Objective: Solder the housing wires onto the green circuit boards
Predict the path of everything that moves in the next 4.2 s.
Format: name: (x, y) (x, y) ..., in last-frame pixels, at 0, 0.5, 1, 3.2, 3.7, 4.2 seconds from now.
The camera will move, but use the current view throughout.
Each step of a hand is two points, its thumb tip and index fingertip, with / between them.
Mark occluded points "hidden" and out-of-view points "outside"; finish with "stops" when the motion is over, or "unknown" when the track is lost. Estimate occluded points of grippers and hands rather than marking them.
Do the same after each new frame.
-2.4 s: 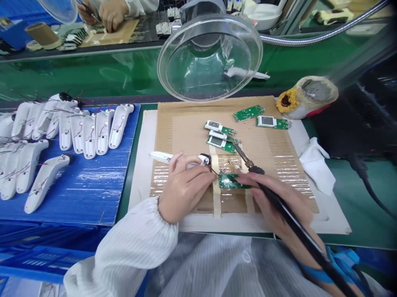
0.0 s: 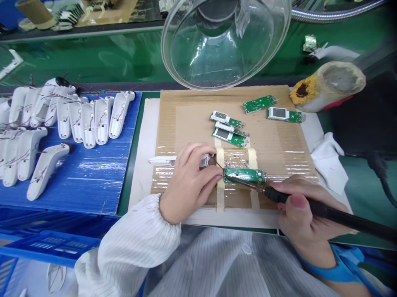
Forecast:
black soldering iron: hidden (300, 205) hidden hidden outside (286, 211)
white plastic housing with wires: (180, 161) (179, 159) (179, 160) (180, 163) (178, 164) (231, 216)
left hand: (219, 174)/(222, 175) (218, 174)/(221, 176) (217, 174)/(220, 176) (218, 176)/(221, 180) (212, 180)/(221, 178) (217, 247)/(227, 203)

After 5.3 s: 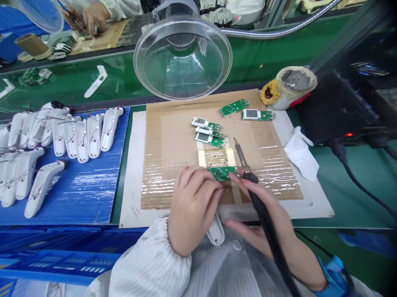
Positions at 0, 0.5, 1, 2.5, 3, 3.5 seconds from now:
black soldering iron: (259, 206) hidden hidden hidden (274, 188) (279, 204)
green circuit board: (223, 173) (227, 174) (227, 174) (227, 174) (225, 175) (221, 185)
left hand: (219, 188)/(225, 190) (219, 183)/(222, 188) (219, 182)/(220, 188) (217, 186)/(221, 189) (192, 190)/(198, 187) (197, 196)/(201, 199)

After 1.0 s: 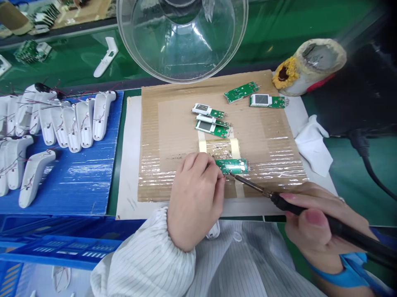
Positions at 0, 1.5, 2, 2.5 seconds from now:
black soldering iron: hidden hidden (283, 184) (292, 203)
green circuit board: (231, 167) (231, 167) (228, 168) (224, 180)
left hand: (221, 175)/(222, 182) (219, 179)/(223, 184) (191, 184)/(198, 181) (197, 190)/(201, 194)

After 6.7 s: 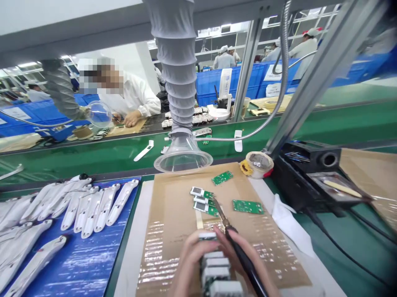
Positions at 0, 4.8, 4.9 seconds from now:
black soldering iron: (242, 256) (262, 285) (261, 277)
white plastic housing with wires: (122, 201) (179, 291) (179, 290)
stack of green circuit boards: (215, 268) (243, 207) (243, 207)
left hand: outside/(213, 246) (201, 246)/(201, 253) (201, 246)/(201, 254)
right hand: (221, 289)/(229, 235) (250, 275)/(240, 267) unknown

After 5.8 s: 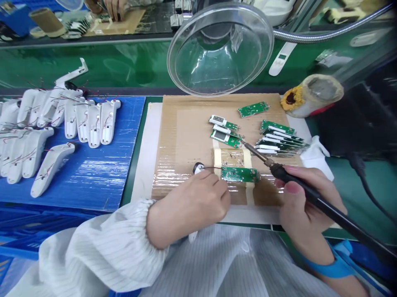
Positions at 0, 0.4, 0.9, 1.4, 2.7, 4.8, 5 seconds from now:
black soldering iron: (301, 188) (328, 181) (316, 181) (304, 182) (287, 181) stops
white plastic housing with wires: (195, 202) (183, 158) stops
left hand: (221, 195)/(219, 201) (214, 178)/(217, 175) (216, 174)/(217, 177) (216, 175)/(218, 179) (216, 167)/(217, 170) (217, 171)/(215, 173) (217, 171)/(216, 173)
right hand: (285, 183)/(293, 170) (343, 177)/(311, 167) unknown

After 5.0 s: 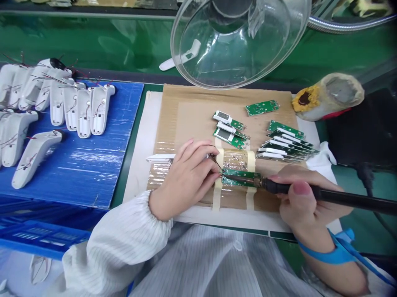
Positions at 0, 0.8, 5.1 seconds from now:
black soldering iron: (298, 191) (276, 206) hidden
green circuit board: (241, 179) (241, 179) (101, 18)
white plastic housing with wires: (180, 158) (183, 158) (78, 23)
white plastic housing with wires: (101, 109) (101, 109) (94, 93)
left hand: (218, 173)/(216, 175) (194, 176)/(199, 172) (117, 99)/(111, 102)
right hand: (289, 178)/(273, 179) (245, 198)/(250, 175) unknown

